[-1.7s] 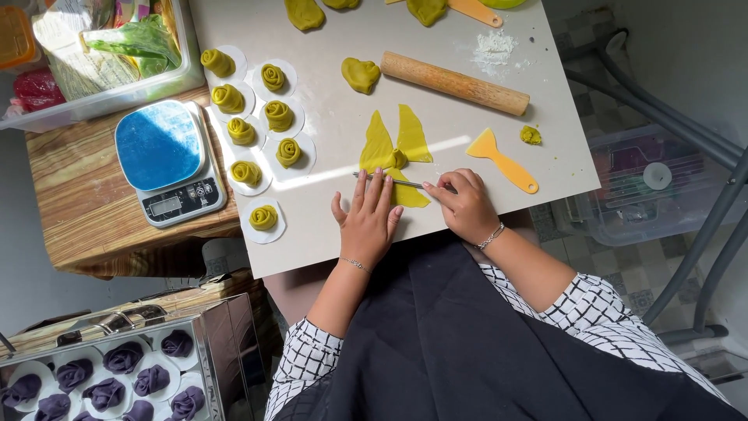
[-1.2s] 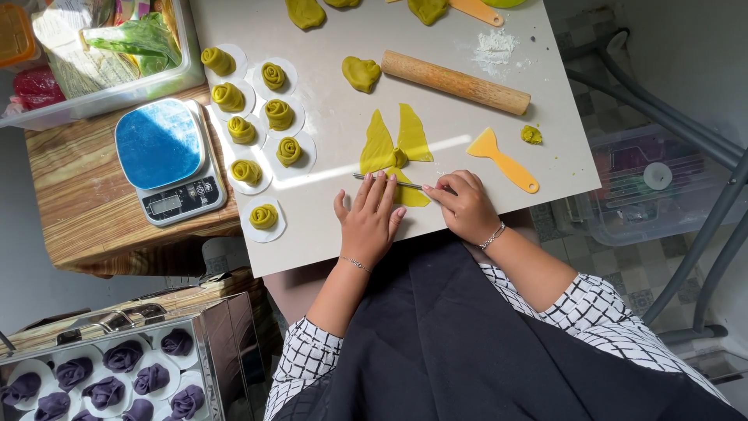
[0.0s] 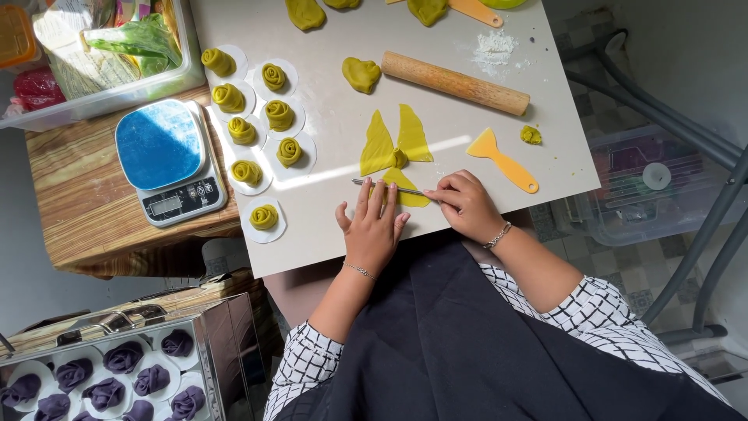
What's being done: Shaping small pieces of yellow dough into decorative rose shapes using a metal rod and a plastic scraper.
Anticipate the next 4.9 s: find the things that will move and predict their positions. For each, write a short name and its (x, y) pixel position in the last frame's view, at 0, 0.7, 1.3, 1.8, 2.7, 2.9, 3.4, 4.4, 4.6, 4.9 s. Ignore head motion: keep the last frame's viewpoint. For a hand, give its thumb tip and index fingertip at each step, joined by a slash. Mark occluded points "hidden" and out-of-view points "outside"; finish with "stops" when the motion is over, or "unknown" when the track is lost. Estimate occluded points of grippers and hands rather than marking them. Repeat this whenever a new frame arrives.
thin metal rod: (392, 188) (391, 193) (391, 200) (391, 208) (358, 198) (355, 197) (345, 188) (352, 202) stops
small orange plastic scraper: (501, 161) (501, 161) (501, 161) (501, 161) (500, 159) (500, 159) (500, 157) (394, 63) (372, 62) (362, 67)
left hand: (409, 214)/(395, 187) (411, 220)/(398, 190) (410, 228)/(394, 201) (407, 234)/(394, 208) (382, 219)/(356, 193) (386, 217)/(363, 191) (380, 207)/(354, 182) (377, 153)/(347, 121) stops
right hand: (440, 198)/(429, 197) (444, 206)/(428, 203) (447, 212)/(432, 211) (446, 216)/(437, 216) (502, 176)/(515, 165) (512, 186)/(528, 173) (518, 171)/(522, 169) (404, 35)/(409, 25) (375, 39)/(375, 30) (360, 45)/(358, 30)

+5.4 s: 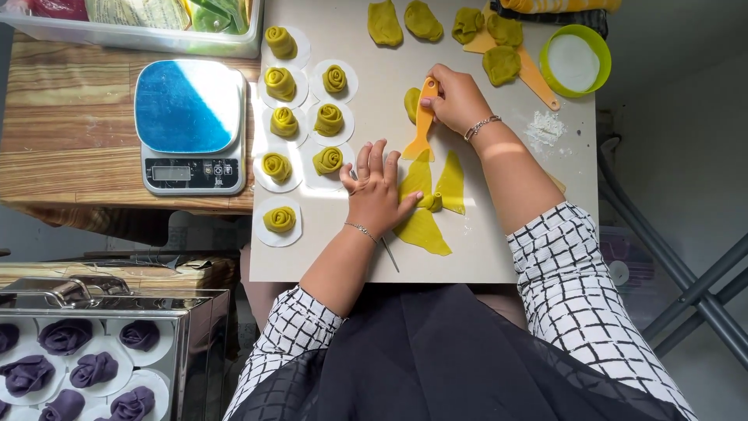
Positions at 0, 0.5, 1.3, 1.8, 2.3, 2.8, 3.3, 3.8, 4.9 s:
small orange plastic scraper: (423, 119) (416, 136) (424, 157) (486, 174) (497, 226) stops
yellow dough petal: (417, 178) (417, 178) (420, 184) (420, 182) (421, 185) (425, 188) (430, 188) (439, 190) (439, 185)
left hand: (420, 192)/(395, 155) (419, 193)/(396, 160) (416, 194)/(413, 182) (416, 192)/(415, 182) (413, 194)/(418, 181) (413, 199)/(422, 190) (418, 202)/(421, 187) (433, 205)/(429, 203) (434, 189)/(431, 186)
right hand: (427, 99)/(428, 92) (413, 119)/(416, 106) (424, 158)/(421, 150) (505, 166)/(513, 151) (480, 186)/(478, 167) (437, 186)/(418, 184) (442, 187)/(448, 179) (457, 174)/(456, 176) (452, 171)/(446, 166)

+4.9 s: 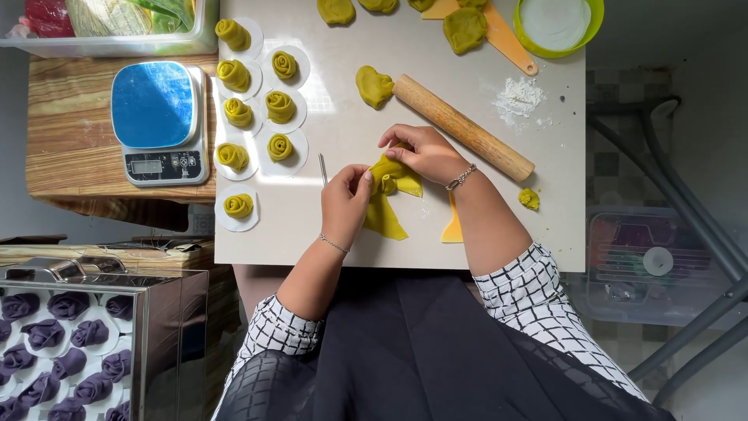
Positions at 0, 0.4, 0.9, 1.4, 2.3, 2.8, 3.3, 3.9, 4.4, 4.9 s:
yellow dough petal: (385, 168) (385, 171) (385, 177) (385, 179) (382, 192) stops
left hand: (368, 173)/(369, 169) (368, 176)/(370, 174) (370, 185)/(366, 173) (376, 189)/(368, 172) (377, 194)/(371, 175) (374, 193)/(367, 175) (371, 191)/(363, 173) (371, 193)/(363, 174) (367, 193)/(362, 177) (370, 206)/(365, 187)
right hand: (386, 153)/(382, 148) (387, 156)/(386, 153) (394, 175)/(394, 168) (397, 183)/(406, 174) (397, 198)/(407, 197) (395, 202)/(399, 199) (391, 196)/(402, 192) (389, 195)/(404, 192) (393, 194)/(410, 193) (387, 200)/(399, 202)

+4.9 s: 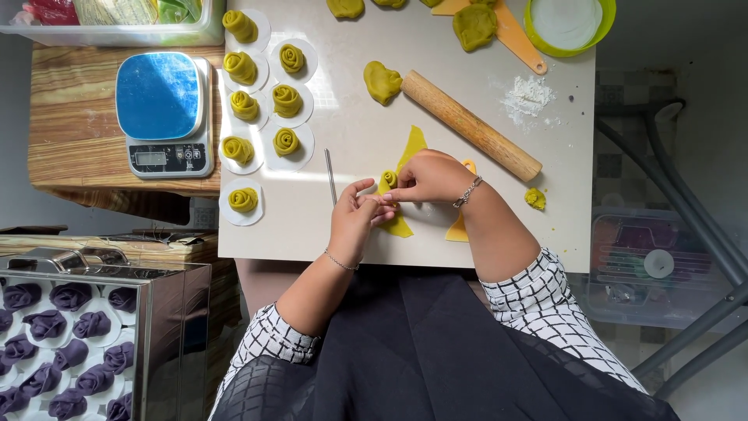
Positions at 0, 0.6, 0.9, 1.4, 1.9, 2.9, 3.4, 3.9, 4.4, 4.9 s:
left hand: (377, 202)/(372, 182) (377, 200)/(367, 176) (398, 191)/(386, 167) (394, 188)/(387, 172) (386, 187)/(385, 171) (372, 181)/(378, 168) (382, 188)/(382, 176) (380, 186)/(382, 177) (377, 185)/(381, 178) (373, 186)/(383, 174)
right hand: (394, 196)/(406, 199) (400, 194)/(410, 195) (408, 188)/(412, 190) (405, 180)/(415, 175) (404, 181)/(415, 170) (404, 176)/(413, 165) (400, 187)/(408, 170) (399, 184)/(409, 168) (403, 177)/(411, 165) (431, 143)/(426, 136)

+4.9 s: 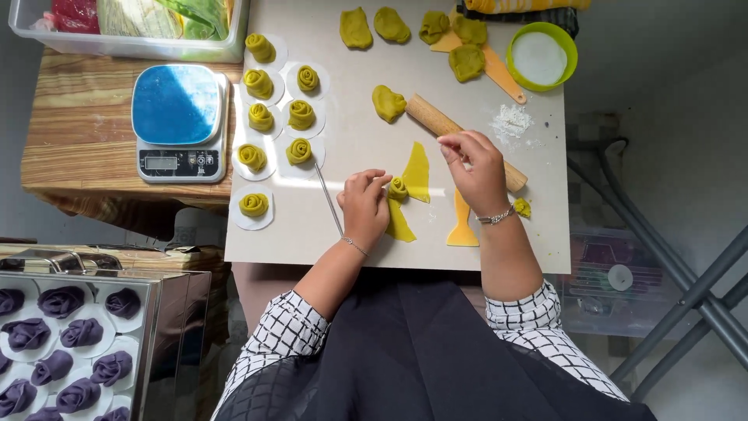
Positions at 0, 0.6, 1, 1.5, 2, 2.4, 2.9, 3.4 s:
right hand: (442, 149)/(438, 142) (414, 216)/(412, 189) (412, 219)/(411, 193) (410, 220)/(411, 193) stops

